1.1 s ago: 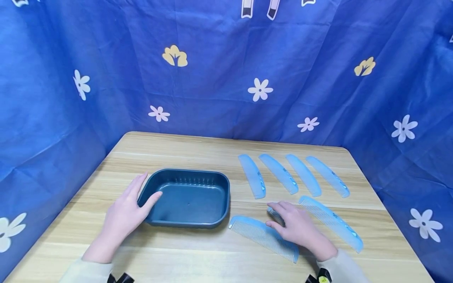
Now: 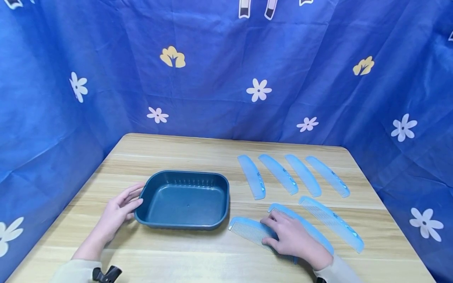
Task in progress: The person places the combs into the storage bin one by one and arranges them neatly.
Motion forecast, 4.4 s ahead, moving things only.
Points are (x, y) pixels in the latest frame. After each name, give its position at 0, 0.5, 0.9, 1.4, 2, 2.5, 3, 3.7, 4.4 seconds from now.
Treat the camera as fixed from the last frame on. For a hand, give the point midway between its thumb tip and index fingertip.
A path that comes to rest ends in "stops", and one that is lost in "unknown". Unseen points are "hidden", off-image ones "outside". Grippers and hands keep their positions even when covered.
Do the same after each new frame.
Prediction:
large translucent blue comb: (264, 235) (264, 235) (265, 235) (265, 236) (267, 234) (268, 231) (269, 225) (267, 217) (259, 208)
right hand: (249, 233) (248, 234) (248, 234) (247, 233) (250, 227) (253, 222) (253, 214) (254, 207) (247, 198)

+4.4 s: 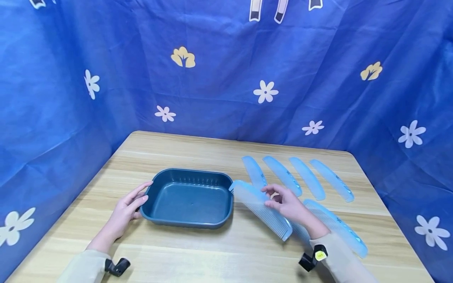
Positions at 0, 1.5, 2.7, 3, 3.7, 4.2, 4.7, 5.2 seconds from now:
large translucent blue comb: (263, 208) (232, 193) (200, 184) (196, 193) (193, 208) (189, 212) stops
right hand: (251, 198) (222, 185) (190, 177) (184, 184) (178, 201) (180, 202) (185, 194) (193, 186)

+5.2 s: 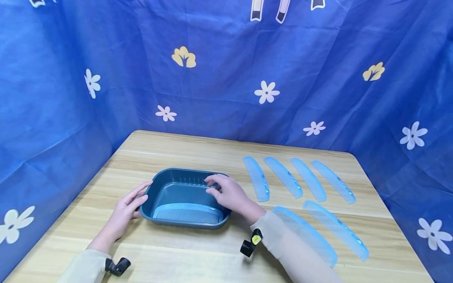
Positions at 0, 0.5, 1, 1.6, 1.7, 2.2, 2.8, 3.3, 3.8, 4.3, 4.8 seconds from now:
right hand: (193, 186) (201, 182) (211, 182) (225, 181) (227, 182) (237, 183) (248, 188) (256, 193) (262, 196) (272, 201) (283, 211)

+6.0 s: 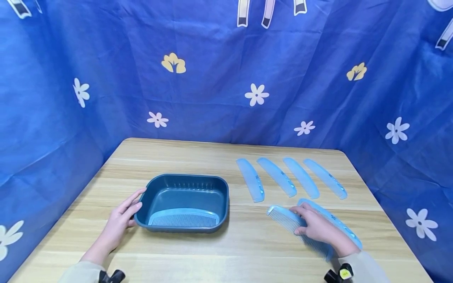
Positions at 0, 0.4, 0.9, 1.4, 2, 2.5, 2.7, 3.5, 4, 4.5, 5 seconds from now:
large translucent blue comb: (302, 230) (303, 230) (303, 229) (301, 225) (295, 218) (291, 215) (288, 213) (276, 207) (269, 200) (258, 197) (246, 195)
right hand: (280, 221) (281, 217) (282, 216) (280, 210) (276, 205) (272, 202) (270, 200) (259, 195) (253, 188) (243, 186) (232, 185)

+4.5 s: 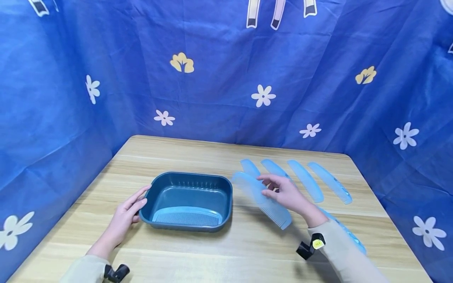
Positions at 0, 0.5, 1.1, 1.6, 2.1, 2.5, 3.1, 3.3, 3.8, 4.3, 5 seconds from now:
large translucent blue comb: (263, 197) (252, 195) (241, 193) (234, 190) (225, 189) (218, 184) (206, 179) (202, 178) (199, 182) (198, 188) (194, 197)
right hand: (247, 186) (236, 185) (225, 183) (218, 180) (209, 178) (202, 174) (188, 168) (185, 167) (182, 173) (180, 179) (181, 186)

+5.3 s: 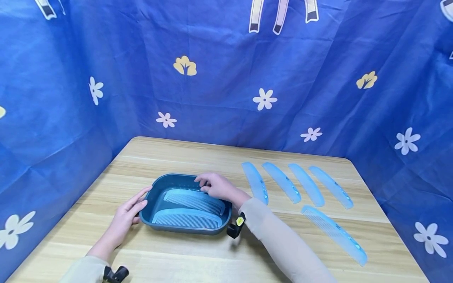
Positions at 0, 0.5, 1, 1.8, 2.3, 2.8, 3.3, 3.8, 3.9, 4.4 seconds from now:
right hand: (185, 186) (189, 182) (197, 179) (212, 178) (224, 179) (232, 182) (245, 188) (258, 193) (261, 194) (277, 197)

